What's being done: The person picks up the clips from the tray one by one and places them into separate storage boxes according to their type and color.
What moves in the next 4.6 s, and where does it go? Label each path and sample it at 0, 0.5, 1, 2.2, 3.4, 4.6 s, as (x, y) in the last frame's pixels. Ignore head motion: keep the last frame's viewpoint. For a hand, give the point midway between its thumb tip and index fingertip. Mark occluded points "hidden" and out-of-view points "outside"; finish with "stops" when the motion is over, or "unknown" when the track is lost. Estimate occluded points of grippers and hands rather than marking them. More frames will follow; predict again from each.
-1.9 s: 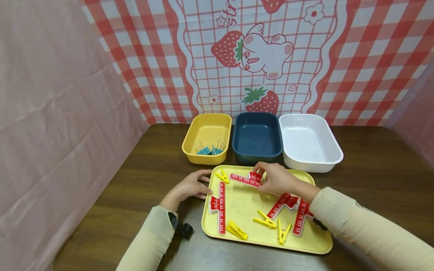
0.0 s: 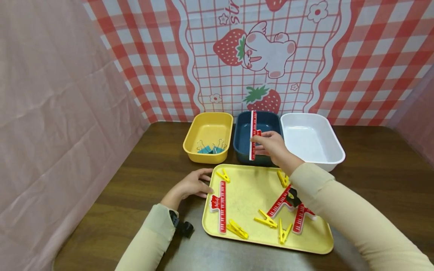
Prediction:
red piano-key clip: (254, 135) (257, 127) (260, 125) (249, 137) stops
right hand: (259, 137) (259, 130) (261, 127) (263, 130) (260, 153) (272, 187)

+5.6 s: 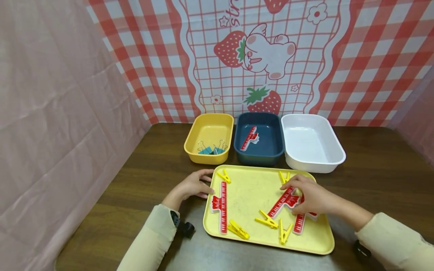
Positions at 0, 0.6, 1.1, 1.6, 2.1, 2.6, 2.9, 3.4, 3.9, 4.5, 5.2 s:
red piano-key clip: (283, 201) (282, 201) (279, 194) (277, 183) (272, 171) (269, 163) (265, 159) (259, 147) (257, 141) (254, 138) (263, 148)
right hand: (288, 201) (287, 203) (285, 197) (281, 187) (277, 175) (272, 167) (267, 163) (264, 153) (263, 146) (262, 142) (263, 135)

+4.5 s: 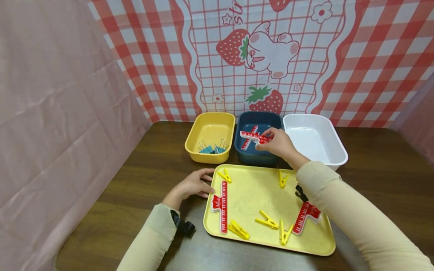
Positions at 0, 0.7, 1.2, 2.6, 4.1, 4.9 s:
red piano-key clip: (256, 138) (264, 148) stops
red piano-key clip: (306, 211) (306, 211) (306, 211) (306, 211) (306, 211) (300, 198)
right hand: (263, 142) (265, 135) (265, 138) (276, 165) (304, 216) (296, 201)

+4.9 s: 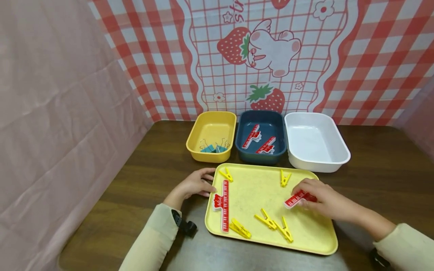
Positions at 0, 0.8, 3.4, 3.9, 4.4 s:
red piano-key clip: (301, 197) (300, 171) (270, 132) (255, 145) (255, 145)
right hand: (297, 200) (302, 168) (275, 123) (264, 127) (253, 138)

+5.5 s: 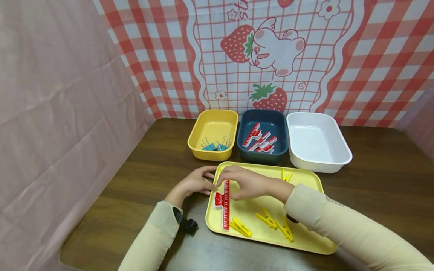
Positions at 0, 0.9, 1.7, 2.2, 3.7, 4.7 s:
red piano-key clip: (225, 203) (225, 205) (228, 207) (228, 194) (245, 155) (264, 133)
right hand: (227, 190) (225, 207) (234, 202) (237, 191) (249, 153) (270, 132)

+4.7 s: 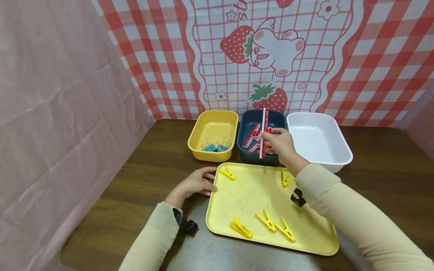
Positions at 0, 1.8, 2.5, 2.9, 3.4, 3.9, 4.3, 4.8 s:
red piano-key clip: (264, 133) (256, 139) stops
right hand: (270, 132) (277, 134) (257, 145) (244, 153) (233, 165) (230, 170) (232, 176) (232, 172)

